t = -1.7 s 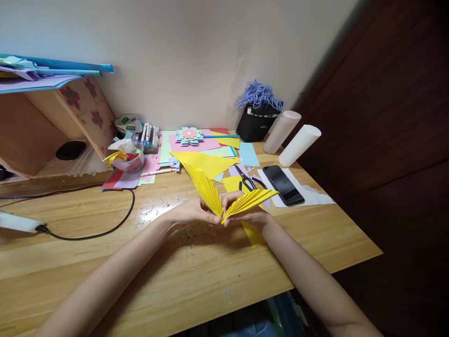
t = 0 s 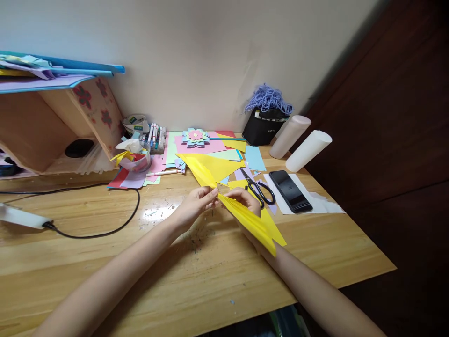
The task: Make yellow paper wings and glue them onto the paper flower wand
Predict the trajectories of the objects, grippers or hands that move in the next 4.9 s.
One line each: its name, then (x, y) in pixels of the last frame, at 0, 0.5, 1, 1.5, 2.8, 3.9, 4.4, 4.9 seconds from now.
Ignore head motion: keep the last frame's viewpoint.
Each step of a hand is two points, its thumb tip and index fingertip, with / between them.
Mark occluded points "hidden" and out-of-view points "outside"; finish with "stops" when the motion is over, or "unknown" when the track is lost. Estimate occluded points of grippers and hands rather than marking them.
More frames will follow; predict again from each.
yellow pleated paper wings: (218, 195) (222, 203) (214, 206) (217, 206) (164, 187) (252, 108) (268, 110) (279, 104)
left hand: (222, 191)/(225, 199) (226, 198)/(221, 201) (220, 202)/(217, 203) (217, 205)/(217, 207) (167, 186)/(165, 187) (228, 125)/(229, 129) unknown
right hand: (222, 203)/(225, 198) (220, 211)/(221, 209) (217, 217)/(210, 212) (218, 211)/(215, 210) (164, 185)/(166, 188) (253, 113)/(255, 120) (261, 112)/(266, 117) (278, 105)/(278, 110)

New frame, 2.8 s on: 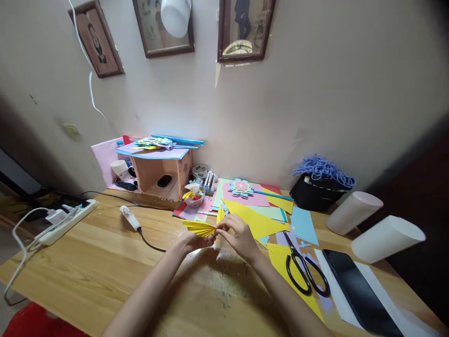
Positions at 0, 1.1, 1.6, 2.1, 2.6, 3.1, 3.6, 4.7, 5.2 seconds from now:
yellow pleated paper wings: (215, 229) (297, 187) (315, 190) (326, 189) (315, 193) (277, 192) (276, 199) (287, 208) (286, 206)
paper flower wand with blue stem: (248, 190) (248, 190) (248, 190) (246, 186) (260, 181) (260, 183) (271, 186) (284, 191) (279, 190)
left hand: (216, 228)/(214, 229) (276, 185)/(277, 187) unknown
right hand: (217, 229)/(218, 231) (299, 191)/(300, 197) (308, 191)/(314, 196) (324, 191)/(326, 192) (313, 194)/(312, 190) (275, 195)/(272, 191) (273, 199)/(275, 196) (286, 200)/(286, 194) (282, 201)/(280, 195)

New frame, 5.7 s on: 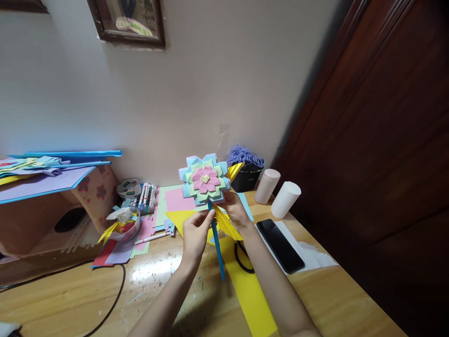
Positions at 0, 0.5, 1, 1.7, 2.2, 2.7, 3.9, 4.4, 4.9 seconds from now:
yellow pleated paper wings: (220, 208) (219, 208) (227, 190) (216, 202) (204, 214) (201, 210) (207, 200) (198, 210) (198, 213)
paper flower wand with blue stem: (208, 194) (206, 194) (191, 189) (200, 215) (190, 224) stops
left hand: (215, 211)/(215, 210) (215, 212)/(215, 212) (201, 204)/(202, 205) (204, 220)/(199, 230) (201, 211)/(206, 206) (203, 216)/(204, 201) (198, 216)/(199, 197) (191, 210)/(197, 207) (192, 215)/(198, 214)
right hand: (212, 203)/(213, 198) (214, 202)/(213, 196) (226, 193)/(225, 189) (216, 204)/(217, 201) (205, 212)/(204, 211) (203, 210)/(201, 204) (211, 204)/(215, 199) (202, 208)/(200, 202) (202, 211)/(197, 202)

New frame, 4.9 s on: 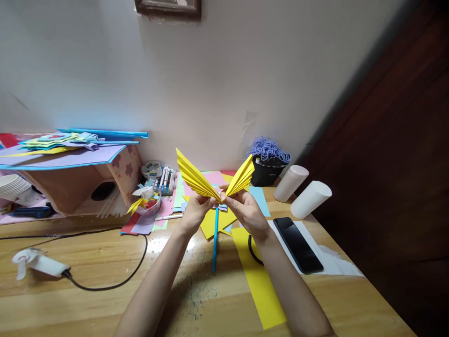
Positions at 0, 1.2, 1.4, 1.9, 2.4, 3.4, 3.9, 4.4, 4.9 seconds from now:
yellow pleated paper wings: (222, 198) (225, 206) (225, 206) (226, 210) (229, 210) (236, 195) (267, 178) (226, 185) (227, 183)
paper flower wand with blue stem: (218, 208) (218, 208) (218, 208) (218, 208) (218, 208) (219, 204) (213, 182) (226, 180) (226, 179)
left hand: (216, 199)/(220, 200) (225, 213)/(226, 205) (225, 214)/(226, 198) (230, 221)/(234, 203) (228, 221)/(227, 227) (221, 220)/(209, 228) (222, 201)/(218, 207) (232, 206)/(228, 209) (233, 205)/(229, 208)
right hand: (226, 197)/(222, 187) (226, 210)/(225, 198) (225, 210)/(223, 197) (227, 216)/(217, 196) (229, 215)/(221, 203) (234, 195)/(234, 190) (270, 174)/(273, 175) (231, 188)/(230, 185) (238, 184)/(234, 183)

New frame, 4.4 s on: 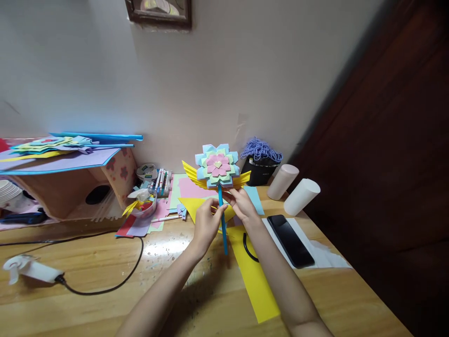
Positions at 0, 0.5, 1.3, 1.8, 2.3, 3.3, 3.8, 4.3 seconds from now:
yellow pleated paper wings: (220, 185) (221, 183) (226, 187) (224, 186) (221, 187) (230, 188) (225, 186) (222, 184)
left hand: (226, 205)/(223, 208) (226, 204)/(223, 207) (230, 207)/(227, 210) stops

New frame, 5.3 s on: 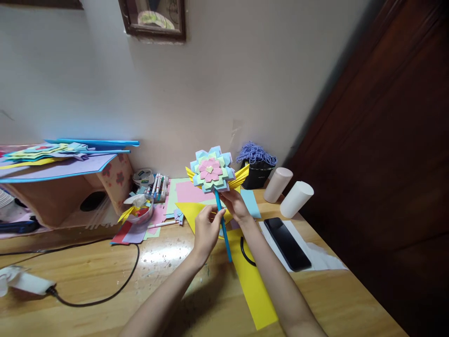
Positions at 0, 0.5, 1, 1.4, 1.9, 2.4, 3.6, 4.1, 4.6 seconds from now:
yellow pleated paper wings: (222, 185) (211, 216) (210, 221) (210, 221) (210, 221) (210, 221) (210, 221) (210, 221) (221, 203)
paper flower wand with blue stem: (214, 183) (126, 205) outside outside outside outside outside (164, 189) (172, 173)
white hot glue gun: (24, 282) (24, 282) (10, 299) (18, 283) (28, 296) (23, 302) hidden (27, 285) (27, 285)
left hand: (224, 209)/(225, 212) (144, 242)/(154, 237) outside outside outside outside outside/(3, 336) (170, 232)/(179, 222) (176, 208)/(183, 202)
right hand: (222, 191)/(218, 189) (215, 216)/(206, 214) (24, 311)/(49, 287) (6, 303)/(22, 302) (28, 318)/(62, 322) (30, 320)/(67, 322) unknown

